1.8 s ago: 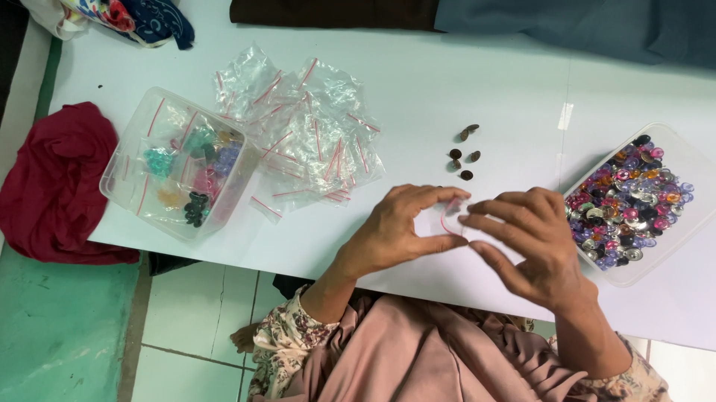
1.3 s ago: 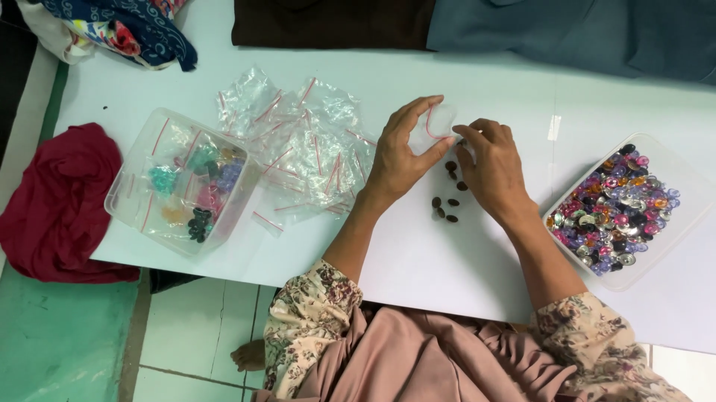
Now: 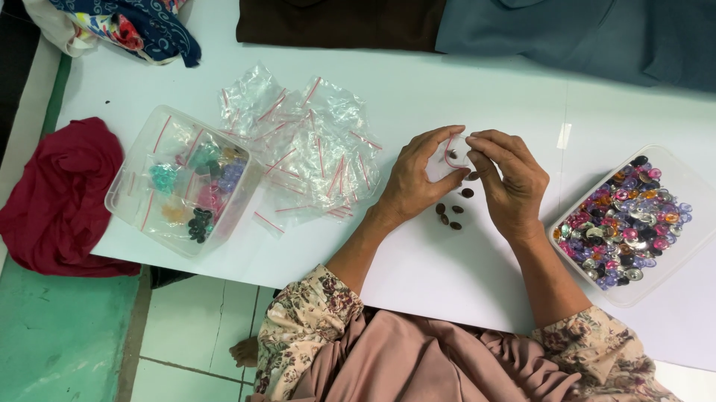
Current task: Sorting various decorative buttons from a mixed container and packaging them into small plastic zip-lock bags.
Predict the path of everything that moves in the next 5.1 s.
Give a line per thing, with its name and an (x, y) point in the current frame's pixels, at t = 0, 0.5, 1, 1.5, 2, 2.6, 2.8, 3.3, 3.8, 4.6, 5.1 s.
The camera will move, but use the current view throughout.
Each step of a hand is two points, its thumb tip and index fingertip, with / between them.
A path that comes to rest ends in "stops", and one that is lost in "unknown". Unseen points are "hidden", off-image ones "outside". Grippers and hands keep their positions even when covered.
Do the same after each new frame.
second pair of brown metal buttons: (470, 184) (475, 179) (473, 184) (483, 160) hidden hidden hidden hidden hidden hidden hidden
third pair of brown metal buttons: (457, 178) (457, 178) (457, 178) hidden hidden (456, 172) (459, 173) (477, 155) hidden hidden hidden
fourth pair of brown metal buttons: (456, 218) (456, 218) (456, 218) (456, 218) (456, 218) (456, 218) (456, 218) (456, 218) (456, 218) (455, 215) (487, 180)
left hand: (465, 174)/(458, 129) (461, 166)/(450, 122) (460, 165)/(450, 123) (467, 172)/(458, 127) (476, 183)/(470, 138) (459, 163)/(449, 119) (463, 166)/(452, 123) (465, 170)/(457, 126) (466, 170)/(456, 125) (463, 168)/(454, 125) (477, 182)/(471, 139)
right hand: (473, 151)/(470, 141) (470, 167)/(468, 149) (472, 194)/(470, 177) (484, 161)/(487, 153) (484, 160)/(486, 149) (453, 183)/(450, 173) (454, 183)/(452, 175) (482, 157)/(483, 148) (490, 158)/(487, 144) (459, 222)/(456, 209) (485, 181)/(490, 169)

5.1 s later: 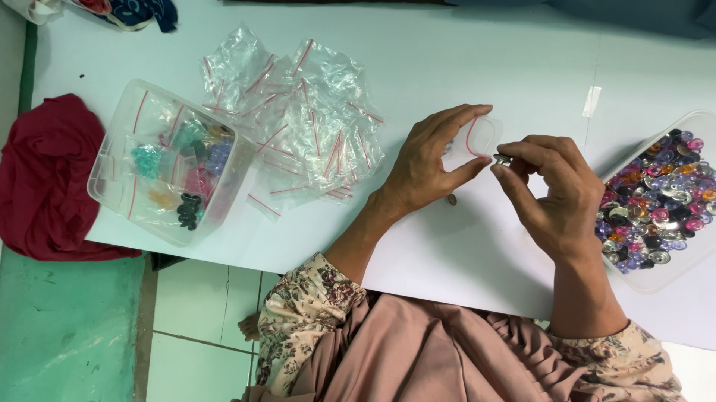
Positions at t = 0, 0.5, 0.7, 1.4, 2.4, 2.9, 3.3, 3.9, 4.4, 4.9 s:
small clear zip-lock bag: (472, 140) (464, 127) (448, 115) (458, 125) (480, 141) (472, 154) (477, 152) (490, 142) (493, 137) (493, 143)
fourth pair of brown metal buttons: (501, 160) (458, 131) (442, 119) hidden hidden hidden hidden hidden hidden hidden
fifth pair of brown metal buttons: (452, 199) (452, 199) (452, 199) (450, 184) (475, 148) hidden hidden hidden hidden hidden
left hand: (489, 161)/(485, 112) (479, 152)/(472, 100) (466, 137)/(453, 83) (474, 147)/(466, 93) (487, 165)/(494, 112) (465, 129)/(495, 112) (472, 131)/(498, 109) (476, 167)/(491, 122) (480, 161)/(494, 117) (481, 140)/(485, 131)
right hand: (499, 162)/(506, 148) (513, 146)/(516, 133) (450, 195)/(446, 168) (459, 187)/(451, 178) (521, 146)/(523, 128) (493, 143)/(501, 116) (495, 144)/(497, 137) (503, 138)/(504, 143) (485, 146)/(498, 128) (494, 145)/(515, 104)

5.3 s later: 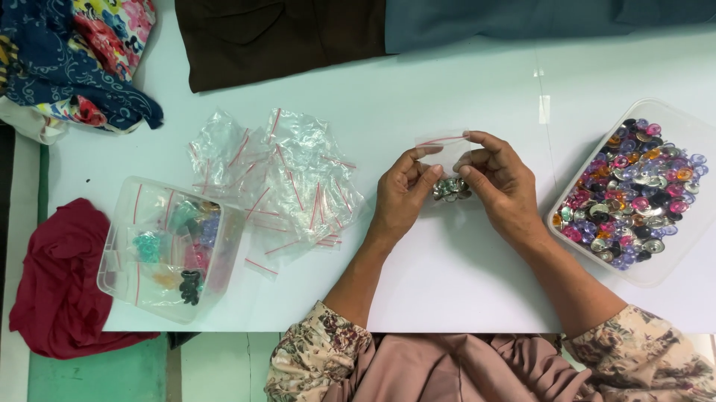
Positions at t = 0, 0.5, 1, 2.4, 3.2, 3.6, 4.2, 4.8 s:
small clear zip-lock bag: (447, 170) (449, 168) (455, 184) (417, 192) (170, 254) (164, 259) (181, 249) (181, 249)
left hand: (440, 169)/(439, 147) (443, 172)/(438, 147) (451, 183)/(450, 177) (415, 202)/(414, 189) (148, 297)/(123, 294) (161, 290)/(144, 282) (263, 253)/(258, 242) (577, 249)/(588, 234)
right hand: (461, 171)/(468, 133) (462, 174)/(469, 135) (461, 180)/(459, 174) (414, 205)/(411, 204) (158, 260)/(151, 251) (165, 266)/(136, 235) (339, 264)/(316, 243) (659, 267)/(640, 250)

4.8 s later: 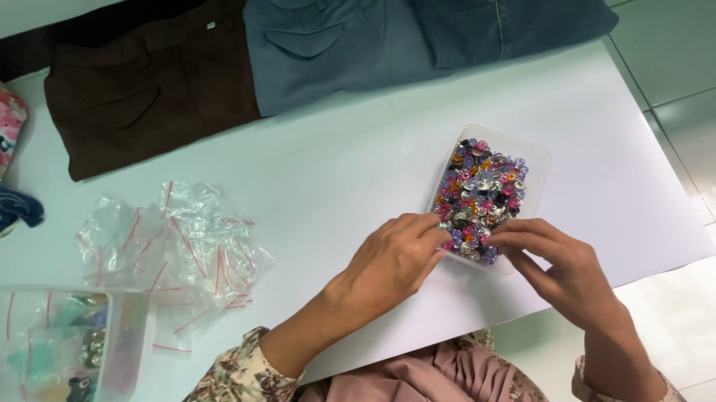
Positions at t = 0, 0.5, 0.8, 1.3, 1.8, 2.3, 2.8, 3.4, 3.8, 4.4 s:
left hand: (443, 253)/(447, 239) (451, 203)/(467, 189) (453, 201)/(471, 176) (461, 219)/(474, 183) (486, 217)/(474, 174) (489, 204)/(490, 159) (485, 209)/(488, 163) (482, 203)/(492, 160) (483, 193)/(490, 160) (491, 190)/(504, 159)
right hand: (504, 253)/(487, 242) (486, 206)/(479, 196) (507, 188)/(497, 168) (496, 218)/(486, 173) (490, 201)/(491, 170) (514, 189)/(510, 158) (513, 192)/(515, 159) (511, 195)/(511, 163) (505, 197)/(505, 169) (516, 199)/(511, 173)

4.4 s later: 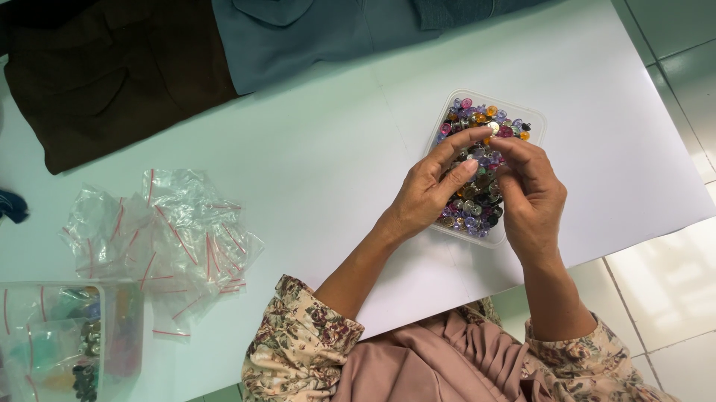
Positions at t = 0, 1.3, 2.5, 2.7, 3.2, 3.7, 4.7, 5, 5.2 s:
round brown-faced button: hidden hidden hidden (468, 183) (379, 169) (354, 167) (314, 165) stops
round silver button: hidden hidden hidden hidden (413, 183) (330, 170) (321, 159) stops
left hand: (475, 162)/(490, 127) (444, 164)/(459, 141) (461, 181)/(479, 173) (462, 181)/(475, 172) (371, 171)/(388, 160) (311, 170)/(319, 173) (449, 188)/(464, 172) (455, 193)/(471, 181) (464, 205)/(473, 191)
right hand: (504, 169)/(498, 142) (483, 177)/(473, 153) (478, 191)/(478, 180) (478, 190)/(477, 172) (418, 185)/(421, 177) (338, 169)/(336, 166) (479, 186)/(473, 177) (489, 191)/(498, 177) (489, 193)/(498, 184)

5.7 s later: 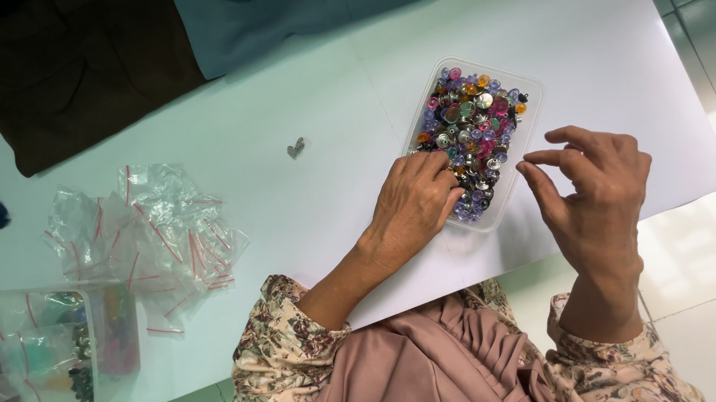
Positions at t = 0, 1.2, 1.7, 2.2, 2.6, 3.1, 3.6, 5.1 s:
left hand: (459, 191)/(446, 188) (456, 192)/(459, 164) (442, 183)/(457, 162) (422, 176)/(448, 152) (431, 185)/(435, 184) (442, 186)/(440, 182) (445, 186)/(439, 181) (391, 176)/(388, 186)
right hand: (522, 160)/(533, 162) (476, 171)/(479, 172) (465, 180)/(473, 177) (469, 185)/(469, 181) (470, 175)/(469, 174) (471, 174)/(468, 171) (470, 174)/(468, 171) (436, 184)/(437, 181)

